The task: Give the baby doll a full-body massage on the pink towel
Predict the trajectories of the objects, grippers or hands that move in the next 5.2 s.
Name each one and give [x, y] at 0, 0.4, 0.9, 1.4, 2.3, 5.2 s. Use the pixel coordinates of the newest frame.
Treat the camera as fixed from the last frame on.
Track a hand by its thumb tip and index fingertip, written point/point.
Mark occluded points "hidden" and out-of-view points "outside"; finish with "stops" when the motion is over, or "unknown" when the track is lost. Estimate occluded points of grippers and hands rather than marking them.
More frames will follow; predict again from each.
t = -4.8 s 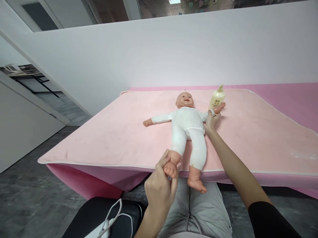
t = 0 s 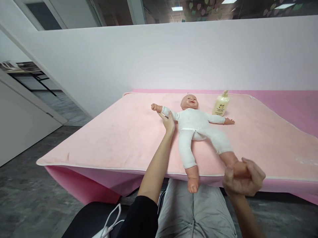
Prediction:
left hand: [170, 112]/[158, 108] [180, 118]/[184, 108] [174, 115]/[162, 110] [182, 116]/[185, 106] unknown

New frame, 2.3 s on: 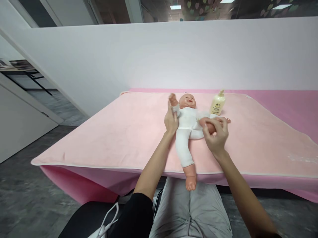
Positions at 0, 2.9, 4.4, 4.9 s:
right hand: [206, 127]/[205, 124] [213, 131]/[214, 129] [194, 126]/[191, 126] [222, 169]/[222, 167]

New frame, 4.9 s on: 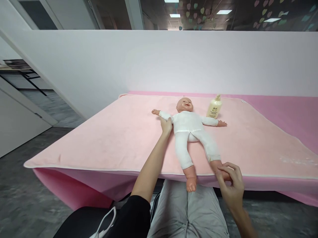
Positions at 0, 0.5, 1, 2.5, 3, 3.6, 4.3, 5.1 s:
right hand: [219, 171]/[218, 168] [223, 131]/[221, 131] [198, 122]/[199, 120] [196, 121]/[198, 118] stops

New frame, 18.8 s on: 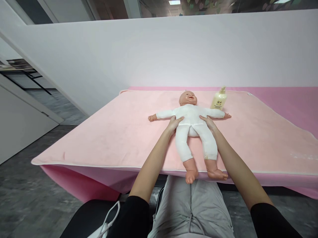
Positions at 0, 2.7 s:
left hand: [184, 117]/[182, 116] [171, 115]/[171, 111]

